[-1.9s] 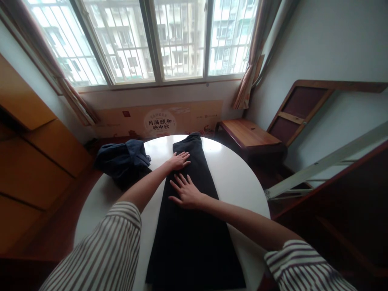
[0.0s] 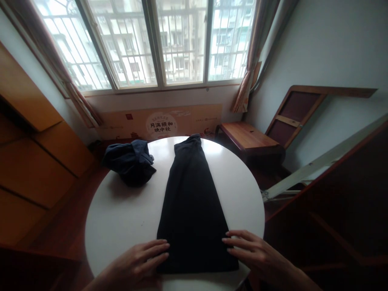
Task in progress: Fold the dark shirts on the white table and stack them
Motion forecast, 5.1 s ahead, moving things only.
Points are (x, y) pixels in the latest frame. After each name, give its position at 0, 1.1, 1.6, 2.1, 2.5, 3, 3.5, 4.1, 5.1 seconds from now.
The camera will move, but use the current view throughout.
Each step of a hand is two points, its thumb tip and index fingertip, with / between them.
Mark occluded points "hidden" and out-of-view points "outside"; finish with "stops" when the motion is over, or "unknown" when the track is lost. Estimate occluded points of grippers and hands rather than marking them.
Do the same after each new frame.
black garment: (194, 210) (194, 210) (194, 220) (191, 172) (191, 171) (191, 170) (190, 170) (192, 168) (193, 201)
left hand: (160, 274)/(171, 255) (157, 265)/(168, 262) (140, 270)/(150, 263) (174, 143)/(173, 149) (175, 146)/(173, 146) (176, 170)/(175, 167) (176, 170)/(173, 168) (181, 181)/(182, 176) (175, 189)/(174, 193)
right hand: (239, 255)/(225, 255) (240, 255)/(228, 252) (270, 271)/(263, 273) (208, 142)/(207, 145) (200, 140)/(202, 142) (204, 161)/(206, 152) (205, 165)/(207, 158) (205, 164)/(208, 165) unknown

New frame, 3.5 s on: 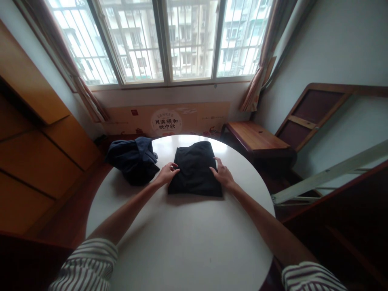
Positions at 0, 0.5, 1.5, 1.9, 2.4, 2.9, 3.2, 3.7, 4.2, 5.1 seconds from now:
black garment: (195, 171) (197, 169) (197, 206) (198, 203) (199, 207) (201, 208) (196, 206) (195, 216) (194, 199) (195, 198)
left hand: (180, 170)/(177, 168) (185, 183)/(186, 177) (178, 191)/(178, 195) (170, 166)/(171, 167) (202, 183)/(206, 172) (199, 212)/(205, 196) (170, 257)/(185, 245) (159, 238)/(168, 233) (179, 189)/(174, 183) (178, 221)/(181, 224)

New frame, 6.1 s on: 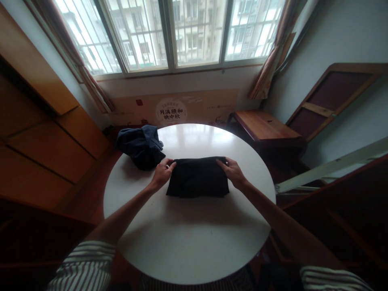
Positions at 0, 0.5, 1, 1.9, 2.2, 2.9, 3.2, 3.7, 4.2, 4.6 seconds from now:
black garment: (198, 177) (197, 178) (198, 181) (193, 184) stops
left hand: (177, 163)/(176, 164) (184, 165)/(184, 161) (186, 174)/(182, 168) (175, 177)/(175, 172) (178, 174)/(179, 172) (176, 174)/(180, 173) (175, 174)/(176, 172) (174, 177)/(174, 166) (175, 171)/(178, 171) (170, 173)/(174, 173)
right hand: (215, 161)/(215, 163) (207, 164)/(209, 156) (209, 172)/(212, 168) (209, 185)/(206, 178) (191, 175)/(190, 171) (187, 184)/(186, 183) (198, 168)/(203, 176) (203, 167)/(209, 172) (188, 188)/(182, 181) (207, 163)/(200, 164)

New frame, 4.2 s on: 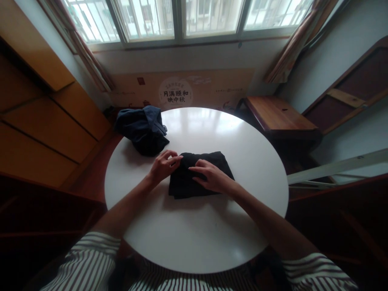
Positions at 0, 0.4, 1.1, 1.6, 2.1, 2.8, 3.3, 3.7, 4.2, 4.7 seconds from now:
black garment: (199, 175) (201, 175) (201, 174) (202, 174) (202, 174) (201, 174) (201, 177) (202, 178) (199, 131) (200, 174)
left hand: (179, 160)/(183, 159) (174, 162)/(178, 161) (182, 157)/(191, 153) (183, 153)/(189, 152) (178, 159)/(185, 154) (184, 167)/(189, 168) (185, 174)/(186, 175) (186, 168)/(185, 161) (176, 147)/(188, 140) (180, 169)/(176, 171)
right hand: (193, 179)/(187, 171) (215, 154)/(208, 154) (221, 157)/(213, 154) (220, 156)/(213, 154) (222, 155)/(215, 153) (208, 182)/(208, 176) (207, 188)/(211, 189) (213, 161)/(214, 154) (227, 148)/(215, 141) (225, 167)/(224, 165)

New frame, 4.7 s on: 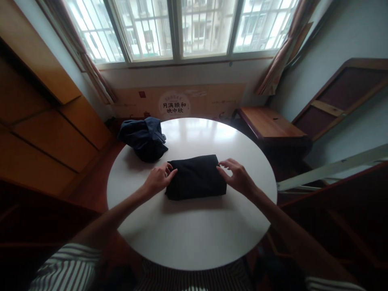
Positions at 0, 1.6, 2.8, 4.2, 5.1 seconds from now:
left hand: (177, 173)/(174, 175) (178, 173)/(173, 177) (173, 165)/(169, 172) (174, 175)/(169, 183) (179, 179)/(177, 181)
right hand: (217, 170)/(217, 168) (190, 161)/(183, 164) (200, 161)/(198, 157) (209, 162)/(211, 156) (186, 157)/(186, 162)

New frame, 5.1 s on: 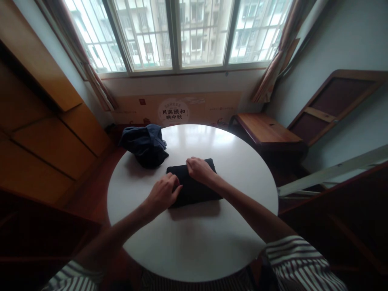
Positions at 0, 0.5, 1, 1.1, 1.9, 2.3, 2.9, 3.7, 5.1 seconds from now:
left hand: (181, 185)/(179, 187) (193, 185)/(188, 170) (188, 206)/(192, 184) (183, 202)/(192, 188) (204, 210)/(217, 201) (194, 206)/(204, 200) (201, 203)/(210, 197) (200, 202)/(210, 197) (181, 166)/(182, 164)
right hand: (187, 163)/(187, 168) (196, 172)/(193, 165) (203, 166)/(200, 161) (204, 168)/(201, 164) (193, 172)/(190, 164) (196, 163)/(196, 156) (220, 199)/(208, 195) (212, 194)/(208, 196) (199, 214)/(193, 191)

